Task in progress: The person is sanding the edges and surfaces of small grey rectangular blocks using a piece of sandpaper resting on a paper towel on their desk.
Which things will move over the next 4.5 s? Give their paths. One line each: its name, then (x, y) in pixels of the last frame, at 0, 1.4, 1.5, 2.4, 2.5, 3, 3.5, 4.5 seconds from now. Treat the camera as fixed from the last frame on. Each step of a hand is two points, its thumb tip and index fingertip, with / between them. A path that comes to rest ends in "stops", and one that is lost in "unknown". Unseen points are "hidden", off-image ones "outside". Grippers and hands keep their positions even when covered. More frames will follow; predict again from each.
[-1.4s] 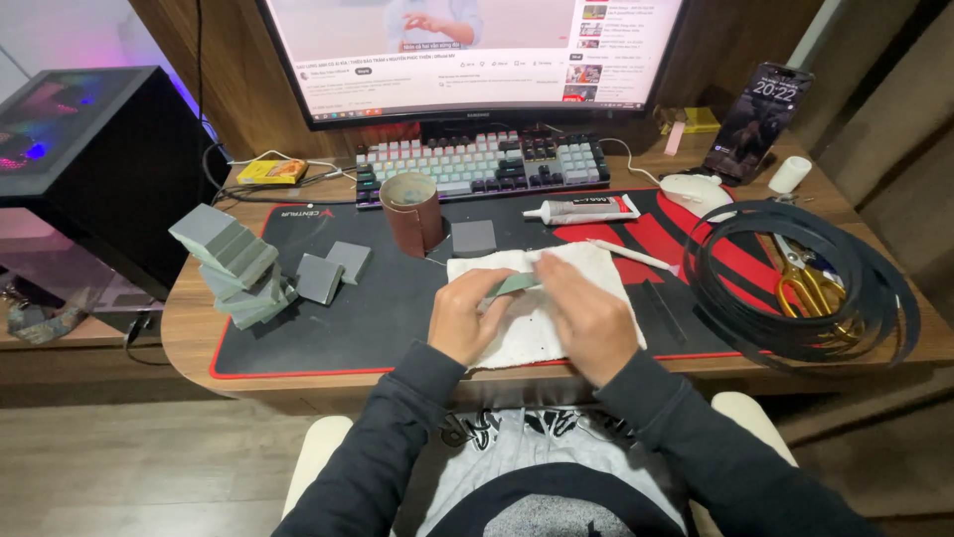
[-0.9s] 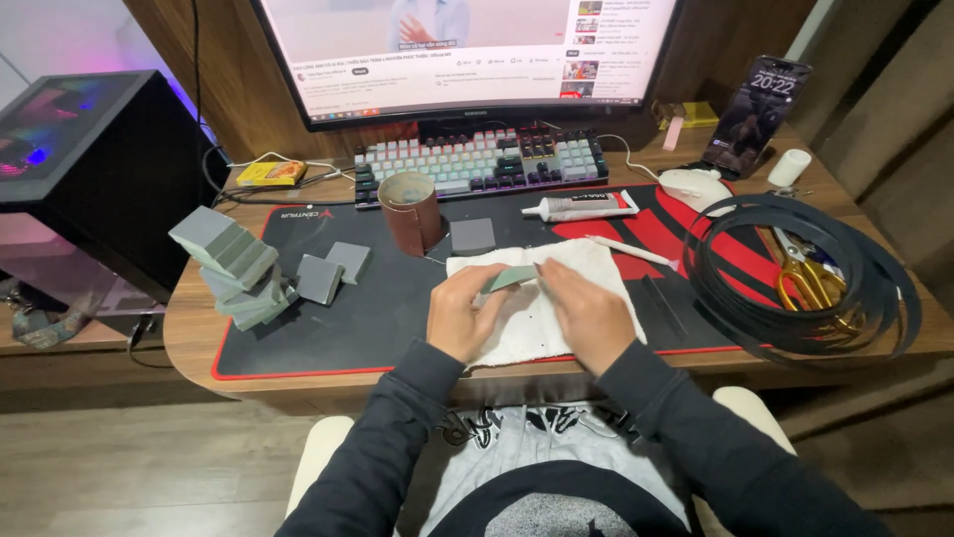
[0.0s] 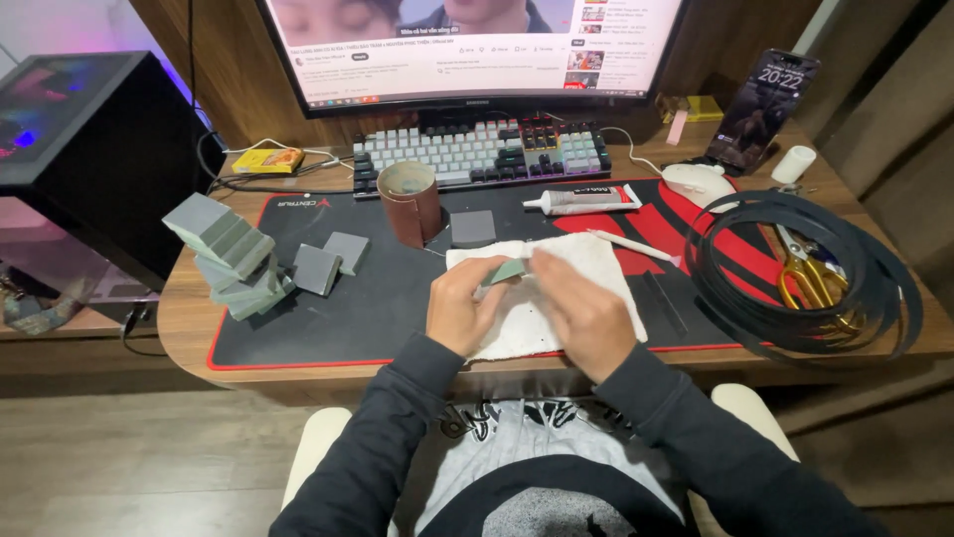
right hand: (543, 290)/(526, 260) (560, 285)/(545, 260) (558, 280)/(546, 249) (553, 283)/(546, 258) (550, 283)/(539, 253) (553, 285)/(543, 260) (553, 282)/(538, 249) (558, 276)/(544, 249)

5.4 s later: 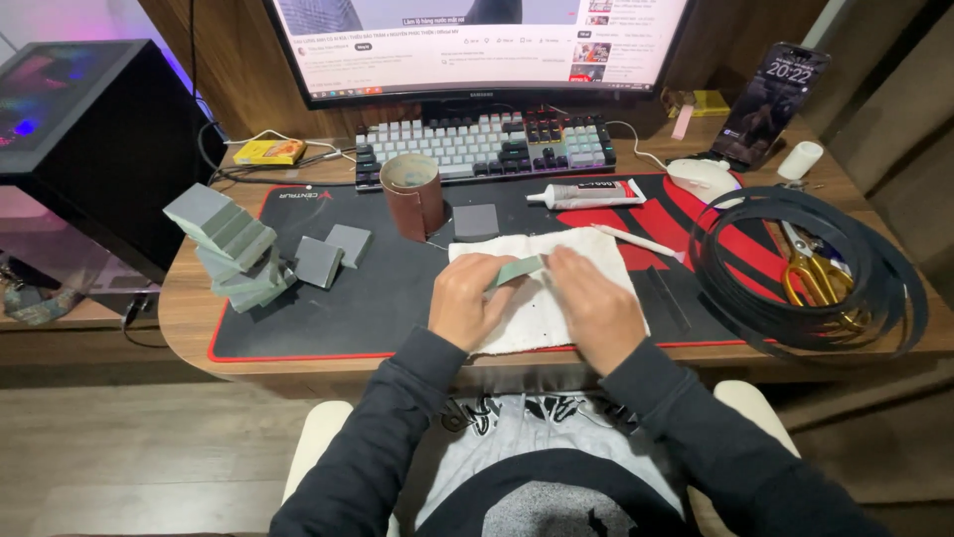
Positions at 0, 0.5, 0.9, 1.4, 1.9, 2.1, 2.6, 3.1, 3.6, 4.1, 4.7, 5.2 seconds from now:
grey-green rectangular block: (517, 270) (509, 274) (515, 271) (509, 278) (521, 274) (515, 272) (507, 273) (507, 268) (506, 265) (475, 229) (421, 272) (412, 266)
small brown sandpaper piece: (546, 261) (525, 271) (538, 261) (521, 272) hidden hidden hidden (550, 259) stops
left hand: (521, 277)/(518, 266) (514, 279)/(516, 265) (517, 278)/(516, 265) (516, 281)/(518, 267) (518, 282)/(520, 265) (515, 279)/(515, 264) (516, 278)/(515, 266) (520, 274)/(511, 259) (516, 268)/(510, 254) (486, 245)/(467, 233) (411, 248)/(407, 242) (350, 257)/(320, 227)
right hand: (555, 281)/(545, 256) (537, 293)/(521, 267) (549, 281)/(536, 254) (533, 294)/(518, 267) (558, 276)/(547, 248) (551, 282)/(538, 258) (538, 291)/(522, 265) (559, 277)/(550, 252) stops

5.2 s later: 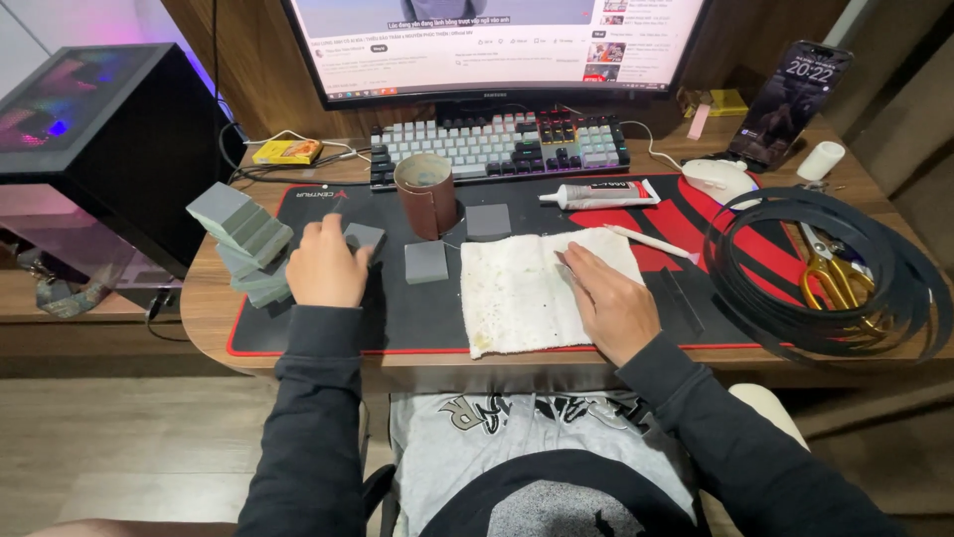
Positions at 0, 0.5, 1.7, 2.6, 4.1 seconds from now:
grey-green rectangular block: (333, 244) (334, 228) (509, 263) (514, 262) (513, 271)
left hand: (364, 253)/(336, 224) (382, 256)/(347, 202) (532, 271)/(511, 251) (534, 274)/(517, 247) (531, 282)/(527, 259)
right hand: (573, 279)/(562, 252) (572, 281)/(560, 254) (570, 280)/(558, 253) (571, 279)/(560, 251) (547, 287)/(530, 257)

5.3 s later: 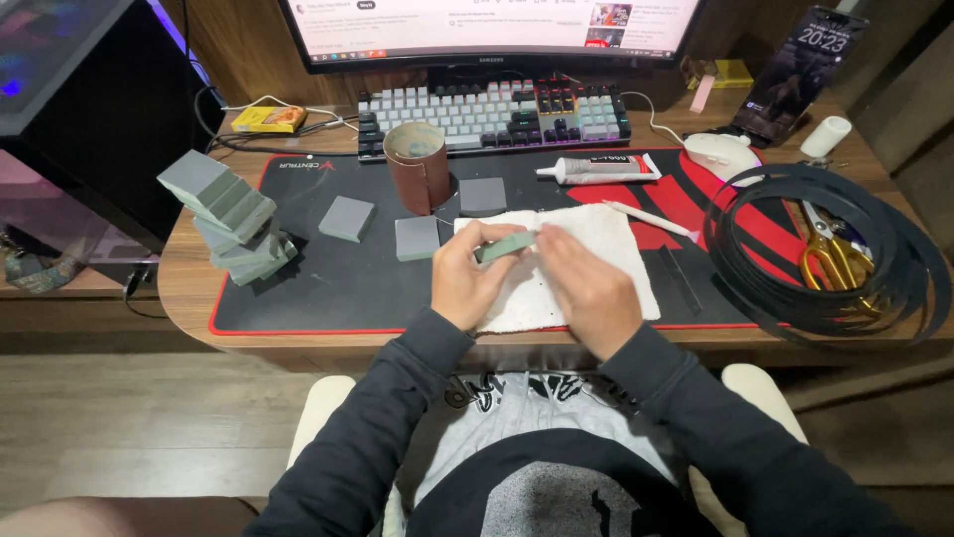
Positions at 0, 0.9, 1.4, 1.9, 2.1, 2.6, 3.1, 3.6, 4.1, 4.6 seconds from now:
grey-green rectangular block: (505, 248) (511, 247) (517, 251) stops
small brown sandpaper piece: hidden (561, 221) (542, 258) (540, 254) (539, 253) (542, 252) hidden hidden hidden hidden
right hand: (548, 264)/(532, 241) (571, 235)/(555, 206) (532, 268)/(533, 236) (556, 257)/(531, 243) (540, 264)/(534, 241) (551, 253)/(540, 241) (551, 253)/(539, 240) (551, 257)/(535, 239) (550, 257)/(536, 238) (545, 263)/(533, 240)

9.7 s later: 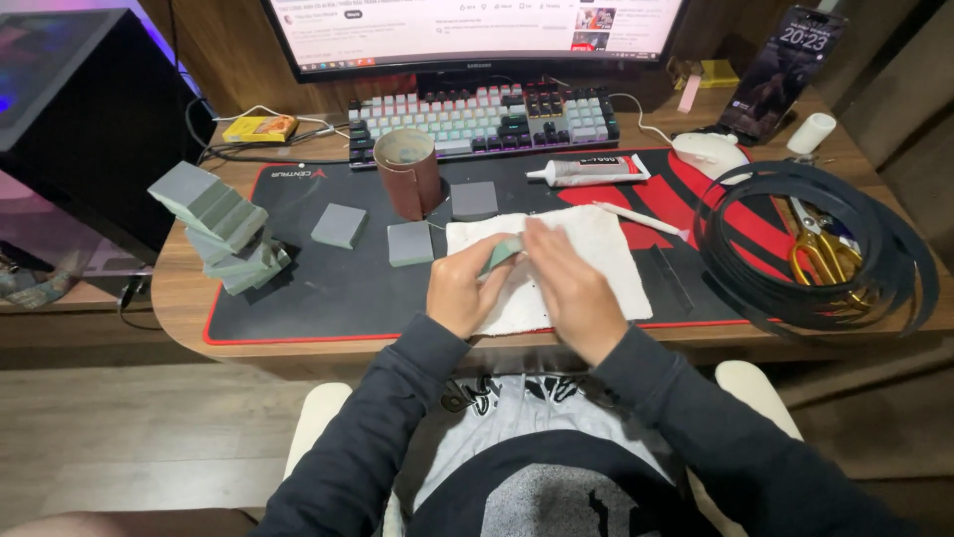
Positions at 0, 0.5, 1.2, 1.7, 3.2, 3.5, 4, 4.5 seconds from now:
grey-green rectangular block: (504, 252) (496, 257) (506, 255) (498, 253) (497, 250) (506, 245) (491, 244) (475, 238)
small brown sandpaper piece: hidden hidden hidden hidden hidden (565, 214) (554, 239) (547, 249)
left hand: (516, 260)/(514, 236) (511, 258)/(511, 236) (518, 260)/(516, 238) (511, 257)/(512, 236) (513, 254)/(510, 231) (518, 251)/(514, 230) (498, 233)/(492, 221) (484, 224)/(481, 218)
right hand: (533, 264)/(518, 232) (522, 276)/(504, 243) (538, 265)/(525, 233) (530, 273)/(513, 241) (527, 280)/(509, 248) (580, 230)/(567, 197) (557, 246)/(547, 221) (550, 257)/(539, 234)

